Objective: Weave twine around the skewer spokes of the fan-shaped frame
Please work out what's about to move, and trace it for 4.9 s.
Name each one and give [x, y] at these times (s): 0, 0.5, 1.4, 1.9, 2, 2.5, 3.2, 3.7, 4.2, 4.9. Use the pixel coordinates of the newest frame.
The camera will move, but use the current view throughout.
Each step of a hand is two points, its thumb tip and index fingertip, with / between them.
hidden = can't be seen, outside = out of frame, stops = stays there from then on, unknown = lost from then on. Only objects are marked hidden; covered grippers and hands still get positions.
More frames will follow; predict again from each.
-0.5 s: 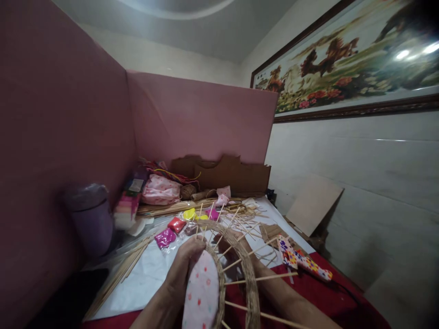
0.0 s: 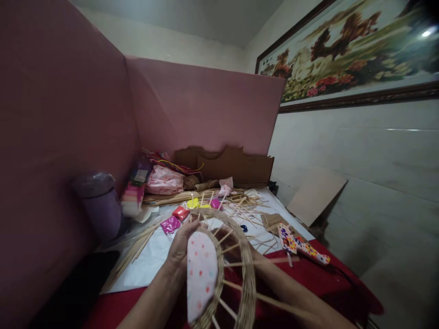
fan-shaped skewer frame with dotted fabric center: [221, 272] [236, 223] [237, 193] [239, 189] [236, 190] [237, 192] [242, 195] stops
loose strand of jute twine: hidden hidden [214, 239] [207, 228] [212, 228] [219, 234] [224, 237] stops
left hand: [203, 222]/[202, 216] [200, 203]/[194, 199] [202, 212]/[196, 214] [197, 211]/[190, 210] [199, 214]/[189, 205] [205, 219]/[210, 224] [219, 229]/[223, 232] [216, 228]/[218, 226] [215, 230]/[217, 227] [216, 227]/[217, 227]
right hand: [217, 237]/[215, 236] [205, 246]/[208, 231] [243, 200]/[243, 200] [243, 195]/[244, 195] [240, 194]/[242, 194] [241, 197]/[235, 201] [229, 212]/[224, 210] stops

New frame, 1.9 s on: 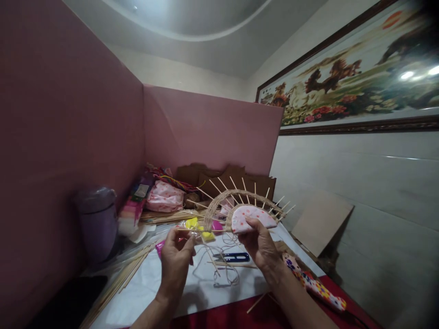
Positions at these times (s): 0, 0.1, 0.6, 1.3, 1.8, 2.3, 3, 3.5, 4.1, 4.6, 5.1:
fan-shaped skewer frame with dotted fabric center: [241, 212] [239, 212] [239, 215] [245, 219] [245, 220] [245, 221] [247, 219] [247, 220] [246, 219] [246, 222] [244, 227]
loose strand of jute twine: [207, 254] [212, 255] [220, 263] [225, 266] [225, 270] [225, 270] [226, 269] [225, 269] [223, 270] [224, 275] [221, 276]
left hand: [198, 234]/[190, 232] [199, 237]/[189, 226] [206, 243]/[210, 249] [220, 257]/[224, 260] [216, 256]/[219, 252] [215, 258]/[217, 253] [216, 254]/[217, 254] [216, 253]/[217, 252] [215, 252]/[218, 251] [218, 254]/[219, 259] [216, 253]/[215, 264]
right hand: [245, 218]/[247, 219] [243, 218]/[245, 217] [243, 221]/[238, 224] [231, 237]/[225, 234] [231, 236]/[227, 234] [230, 236]/[228, 232] [231, 237]/[228, 235] [231, 237]/[227, 233] [232, 237]/[225, 238] [229, 246]/[225, 238] [228, 249]/[223, 242]

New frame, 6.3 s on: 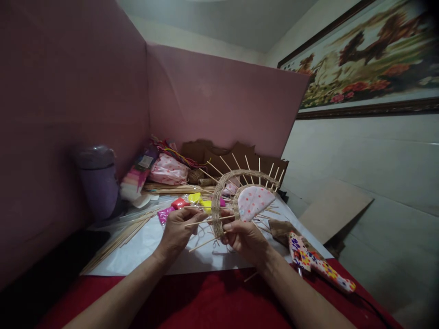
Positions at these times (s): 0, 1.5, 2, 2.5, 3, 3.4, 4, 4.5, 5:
fan-shaped skewer frame with dotted fabric center: [242, 196] [244, 192] [240, 195] [233, 200] [234, 200] [232, 202] stops
loose strand of jute twine: [204, 238] [202, 234] [190, 236] stops
left hand: [208, 213]/[204, 219] [204, 210]/[201, 222] [195, 206]/[193, 208] [202, 211]/[202, 212] [204, 208]/[203, 212] stops
right hand: [225, 228]/[217, 211] [222, 227]/[217, 214] [227, 231]/[220, 216] [228, 238]/[212, 224] [229, 238]/[212, 224] [229, 236]/[217, 222] [230, 236]/[218, 222] [229, 234]/[217, 218] [229, 234]/[214, 219]

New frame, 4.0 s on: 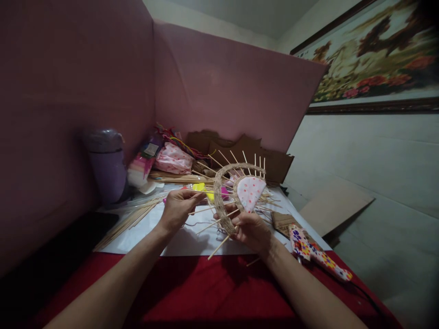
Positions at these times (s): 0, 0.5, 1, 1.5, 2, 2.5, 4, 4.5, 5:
fan-shaped skewer frame with dotted fabric center: [238, 192] [236, 194] [236, 193] [241, 190] [235, 191] [233, 190] [228, 195] stops
loose strand of jute twine: [197, 224] [198, 223] [199, 222] [199, 220] [201, 222] [187, 222] [194, 212] [198, 212] [193, 217]
left hand: [208, 193]/[206, 197] [208, 194]/[206, 198] [209, 194]/[206, 199] [207, 191]/[206, 196] [201, 195]/[199, 199] [205, 194]/[199, 202] [173, 182]/[174, 179] [205, 200]/[206, 187] [207, 201]/[203, 201]
right hand: [235, 223]/[223, 209] [234, 221]/[223, 206] [234, 221]/[220, 206] [233, 222]/[217, 205] [240, 231]/[220, 209] [238, 228]/[218, 212] [246, 238]/[215, 221] stops

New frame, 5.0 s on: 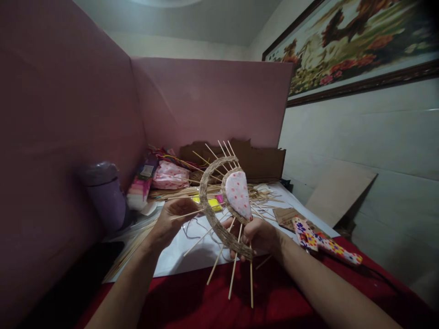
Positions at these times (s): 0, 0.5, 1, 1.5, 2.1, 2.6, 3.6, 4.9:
fan-shaped skewer frame with dotted fabric center: [226, 201] [225, 200] [225, 203] [224, 205] [224, 204] [225, 206] [217, 212] [216, 219]
loose strand of jute twine: [192, 230] [190, 229] [189, 231] [190, 235] [190, 235] [187, 242] [181, 243] [192, 268]
left hand: [203, 212]/[200, 213] [199, 208]/[198, 210] [200, 207]/[199, 207] [199, 204]/[200, 208] [204, 204]/[201, 210] [185, 203]/[176, 213] [186, 203]/[189, 203] [181, 205]/[177, 205]
right hand: [248, 240]/[214, 228] [248, 241]/[213, 228] [247, 241]/[215, 229] [246, 243]/[213, 230] [245, 243]/[213, 226] [249, 243]/[217, 235] [242, 248]/[218, 240] [248, 258]/[221, 252]

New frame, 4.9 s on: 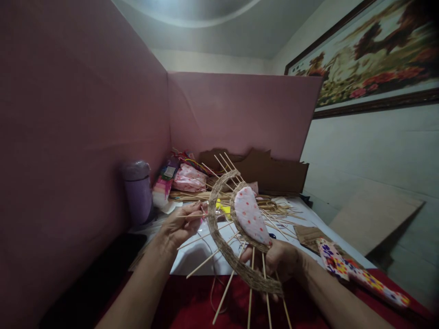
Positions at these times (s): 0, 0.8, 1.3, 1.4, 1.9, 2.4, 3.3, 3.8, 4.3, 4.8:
fan-shaped skewer frame with dotted fabric center: [237, 226] [241, 220] [241, 218] [240, 218] [242, 216] [241, 216] [236, 206] [236, 209] [232, 211] [251, 240]
loose strand of jute twine: [213, 270] [215, 271] [217, 274] [217, 274] [220, 271] [219, 270] [213, 261] [213, 263] [216, 266] [217, 259]
left hand: [204, 207]/[201, 206] [212, 210]/[211, 202] [215, 209]/[211, 204] [214, 208]/[211, 204] [217, 213]/[214, 202] [216, 208]/[214, 202] [208, 199]/[203, 201] [208, 200]/[203, 202] [206, 199]/[201, 201] [226, 215]/[222, 217]
right hand: [269, 271]/[239, 260] [273, 266]/[240, 255] [270, 264]/[238, 252] [270, 265]/[238, 253] [271, 261]/[237, 249] [270, 261]/[239, 248] [264, 240]/[243, 216] [259, 236]/[241, 210] [257, 216]/[245, 202] [260, 213]/[254, 220]

